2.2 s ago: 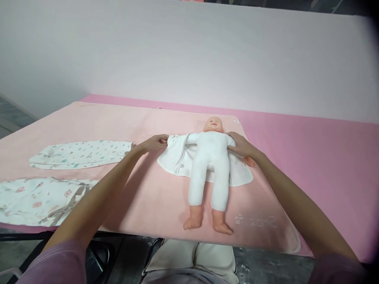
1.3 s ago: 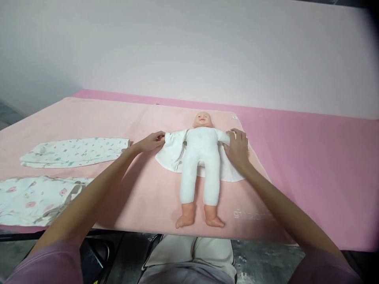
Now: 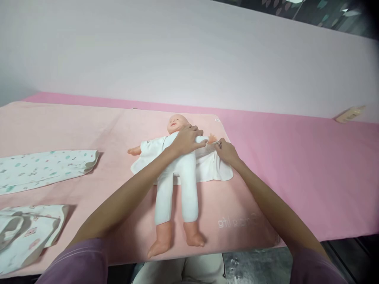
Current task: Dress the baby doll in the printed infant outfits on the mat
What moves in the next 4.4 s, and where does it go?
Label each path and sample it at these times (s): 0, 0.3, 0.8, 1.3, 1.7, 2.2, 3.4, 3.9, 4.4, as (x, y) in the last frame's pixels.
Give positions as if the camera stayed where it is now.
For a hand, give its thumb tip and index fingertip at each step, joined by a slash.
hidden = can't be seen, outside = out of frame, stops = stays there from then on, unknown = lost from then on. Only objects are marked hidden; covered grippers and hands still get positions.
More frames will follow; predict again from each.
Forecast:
baby doll with white cloth body: (179, 164) (181, 163) (183, 165) (184, 163) (185, 164) (188, 163) (188, 163) (188, 166) (186, 166)
white green-print baby shirt: (207, 164) (210, 161) (208, 163) (157, 159) (159, 159) (159, 156) (184, 155) stops
left hand: (207, 142)/(201, 141) (211, 146)/(207, 143) (189, 141)/(200, 135) (143, 155)/(146, 143) (151, 151)/(154, 144) unknown
right hand: (218, 145)/(219, 147) (216, 140)/(219, 143) (203, 143)/(205, 147) (214, 157)/(216, 145) (217, 148)/(215, 147) (220, 160)/(223, 151) (209, 182)/(212, 185) (217, 153)/(217, 148) (218, 151)/(218, 139)

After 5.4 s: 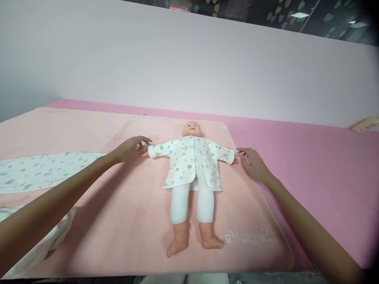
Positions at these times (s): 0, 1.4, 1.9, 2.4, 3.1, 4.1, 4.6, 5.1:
white green-print baby shirt: (191, 161) (193, 163) (193, 157) (164, 164) (165, 167) (160, 170) stops
white green-print baby pants: (44, 171) (44, 171) (44, 171) (44, 171) (44, 171) (28, 175) outside outside
left hand: (146, 149)/(151, 144) (162, 193)/(162, 191) (191, 180)/(188, 179) (138, 171)/(135, 172) (175, 136)/(174, 146) (99, 174)/(90, 174) unknown
right hand: (241, 157)/(237, 150) (222, 199)/(221, 196) (200, 181)/(206, 184) (242, 174)/(250, 179) (212, 137)/(212, 140) unknown

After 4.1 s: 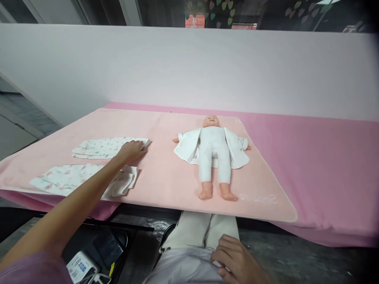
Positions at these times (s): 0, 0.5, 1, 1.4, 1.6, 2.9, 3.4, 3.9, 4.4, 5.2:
white green-print baby pants: (108, 148) (203, 213) (213, 224) (212, 212) (209, 215) hidden (221, 132) (220, 138) (219, 134) (227, 126)
left hand: (147, 149)/(142, 149) (147, 256)/(170, 219) (197, 207)/(191, 195) (204, 204)/(199, 206) (213, 233)/(210, 233) unknown

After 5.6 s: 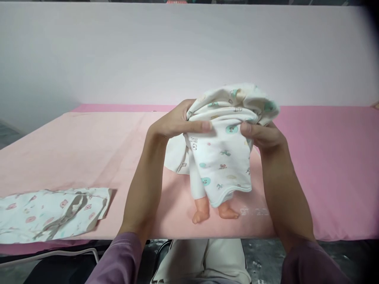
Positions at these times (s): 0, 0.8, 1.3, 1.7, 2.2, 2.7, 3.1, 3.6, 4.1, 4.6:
white green-print baby pants: (224, 136) (221, 133) (224, 128) (225, 122) (219, 145) (205, 207) (202, 207) (201, 207) (202, 205) (202, 186)
left hand: (214, 130)/(216, 116) (218, 104)/(222, 108) (211, 111)/(218, 107) (224, 116)/(227, 109) (214, 150)/(213, 137) (201, 215)/(199, 199) (195, 214)/(193, 214) (196, 214)/(193, 209) (195, 205)/(198, 207) (189, 179)/(185, 177)
right hand: (237, 131)/(216, 113) (234, 152)/(208, 125) (247, 138)/(222, 146) (236, 106)/(224, 116) (223, 140)/(219, 137) (214, 200)/(208, 198) (212, 202)/(206, 196) (211, 203)/(205, 197) (211, 211)/(206, 197) (209, 186)/(209, 173)

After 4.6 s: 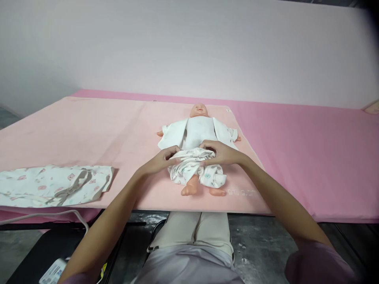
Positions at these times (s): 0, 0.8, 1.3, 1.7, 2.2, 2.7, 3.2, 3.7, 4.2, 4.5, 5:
white green-print baby pants: (195, 166) (201, 165) (199, 163) (200, 163) (200, 161) (199, 160) (200, 159) (200, 158) (201, 162) stops
left hand: (184, 159)/(180, 159) (208, 151)/(208, 151) (203, 147)/(202, 147) (204, 155)/(204, 157) (202, 148)/(203, 149) (202, 150)/(207, 153) (202, 162)/(207, 159) (202, 165)/(205, 161) (203, 162)/(210, 158) (202, 163)/(209, 158) (197, 164)/(204, 160)
right hand: (201, 166)/(202, 156) (214, 143)/(217, 148) (210, 159)/(205, 158) (211, 162)/(208, 159) (211, 166)/(211, 166) (211, 161)/(214, 165) (212, 150)/(211, 157) (213, 147)/(206, 152) (214, 158)/(209, 160) (213, 160)/(207, 160) (214, 165)/(208, 167)

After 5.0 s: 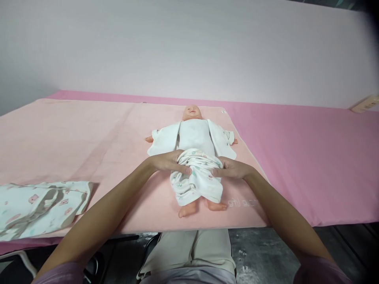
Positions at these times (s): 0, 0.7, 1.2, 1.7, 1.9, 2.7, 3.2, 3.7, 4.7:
white green-print baby pants: (197, 174) (197, 171) (205, 192) (213, 202) (214, 204) (208, 200) (208, 193) (204, 185) (199, 172)
left hand: (192, 176)/(200, 169) (189, 184)/(200, 172) (203, 182)/(213, 173) (208, 194)/(219, 185) (209, 197)/(216, 184) (201, 195)/(213, 184) (203, 194)/(214, 184) (201, 188)/(209, 177) (188, 142)/(177, 154)
right hand: (212, 177)/(205, 178) (215, 183)/(204, 173) (206, 202)/(210, 196) (222, 211)/(224, 206) (226, 212)/(228, 205) (217, 205)/(216, 197) (219, 194)/(218, 186) (220, 192)/(220, 182) (208, 137)/(220, 148)

